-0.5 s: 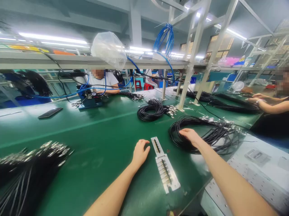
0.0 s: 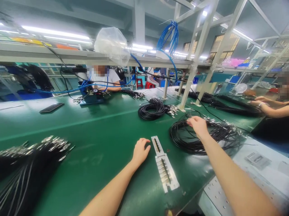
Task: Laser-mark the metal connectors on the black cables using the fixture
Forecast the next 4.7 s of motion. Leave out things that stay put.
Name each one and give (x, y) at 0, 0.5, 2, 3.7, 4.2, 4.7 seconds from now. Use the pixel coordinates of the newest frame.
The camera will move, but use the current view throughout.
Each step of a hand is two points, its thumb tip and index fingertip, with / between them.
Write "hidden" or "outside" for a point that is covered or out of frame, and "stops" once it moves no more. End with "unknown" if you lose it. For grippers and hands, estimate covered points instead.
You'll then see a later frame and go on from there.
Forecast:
small bunch of black cables: (191, 122) (185, 135) (176, 175) (123, 154) (99, 191) outside
left hand: (148, 146)/(150, 142) (180, 148)/(183, 138) (181, 127)/(183, 130) unknown
right hand: (188, 119)/(189, 121) (185, 125)/(184, 127) outside/(199, 206) (217, 134)/(216, 132) unknown

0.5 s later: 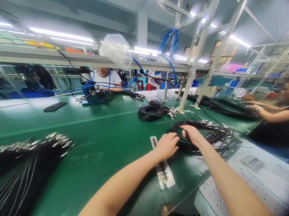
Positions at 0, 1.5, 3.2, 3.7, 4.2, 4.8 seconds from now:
hinged metal fixture: (163, 170) (163, 170) (163, 170) (163, 170) (163, 170) (160, 165)
small bunch of black cables: (182, 136) (172, 173) (122, 150) (99, 184) outside (51, 191)
left hand: (176, 148)/(180, 139) (177, 127)/(179, 130) outside unknown
right hand: (181, 126)/(181, 128) (201, 215)/(192, 202) (213, 136)/(212, 134) unknown

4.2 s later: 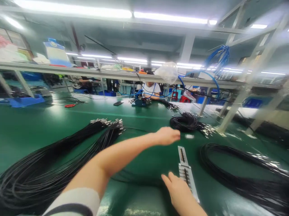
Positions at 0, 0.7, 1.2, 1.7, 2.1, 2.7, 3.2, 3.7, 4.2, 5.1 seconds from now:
small bunch of black cables: (121, 175) (119, 150) (116, 150) (117, 149) (118, 150) (114, 150) (117, 151) (127, 149) (126, 149) (118, 151)
right hand: (176, 188)/(163, 177) (190, 188)/(187, 181) (197, 179)/(191, 173) (193, 180)/(185, 172) (193, 179)/(186, 172) (202, 179)/(195, 171) (201, 178)/(193, 172) (197, 182)/(186, 175) (196, 182)/(186, 176) (201, 186)/(190, 178)

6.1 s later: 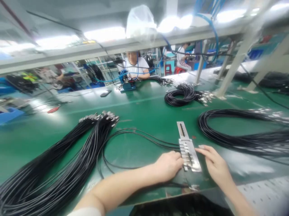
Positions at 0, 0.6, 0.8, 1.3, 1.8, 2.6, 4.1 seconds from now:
small bunch of black cables: (103, 150) (109, 146) (113, 144) (115, 143) (107, 147) (101, 153) (112, 147)
left hand: (183, 166)/(181, 163) (177, 153)/(175, 154) (177, 153)/(175, 154) (179, 155)/(180, 156) (179, 162)/(183, 156) (177, 158)/(177, 159) (182, 167)/(183, 163)
right hand: (207, 154)/(196, 150) (205, 157)/(195, 153) (204, 158)/(192, 153) (202, 160)/(190, 155) (203, 160)/(191, 155) (207, 158)/(197, 154) (205, 161)/(195, 159)

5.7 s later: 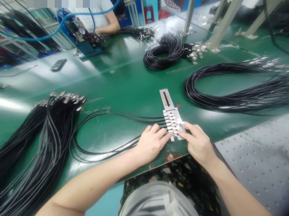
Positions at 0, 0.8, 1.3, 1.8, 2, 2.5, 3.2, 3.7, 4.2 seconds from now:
hinged metal fixture: (173, 121) (173, 121) (174, 119) (176, 126) (174, 125) (193, 130) outside outside outside
small bunch of black cables: (74, 136) (63, 140) (61, 139) (62, 140) (60, 142) (92, 130) (164, 133) (168, 133) (165, 133)
left hand: (167, 142)/(171, 133) (178, 139)/(174, 128) (177, 139)/(174, 129) (177, 138)/(174, 129) (166, 126)/(168, 124) (183, 120)/(187, 118) (273, 163)/(265, 162) (275, 167)/(266, 165) (273, 167)/(268, 167)
right hand: (190, 136)/(177, 132) (184, 117)/(174, 117) (161, 99)/(164, 92) (173, 108)/(174, 109) (178, 140)/(179, 134) (191, 144)/(197, 143) outside outside outside

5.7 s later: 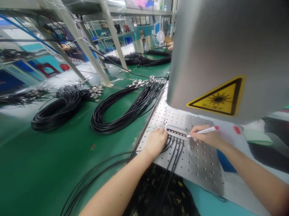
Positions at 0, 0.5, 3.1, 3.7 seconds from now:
small bunch of black cables: (84, 183) (86, 177) (169, 142) (169, 142)
white marker pen with red end: (204, 131) (217, 143) hidden hidden
left hand: (163, 135)/(164, 137) (163, 132)/(164, 128) unknown
right hand: (190, 134)/(191, 137) (221, 135)/(212, 131) (223, 142)/(220, 137) (228, 140)/(223, 134)

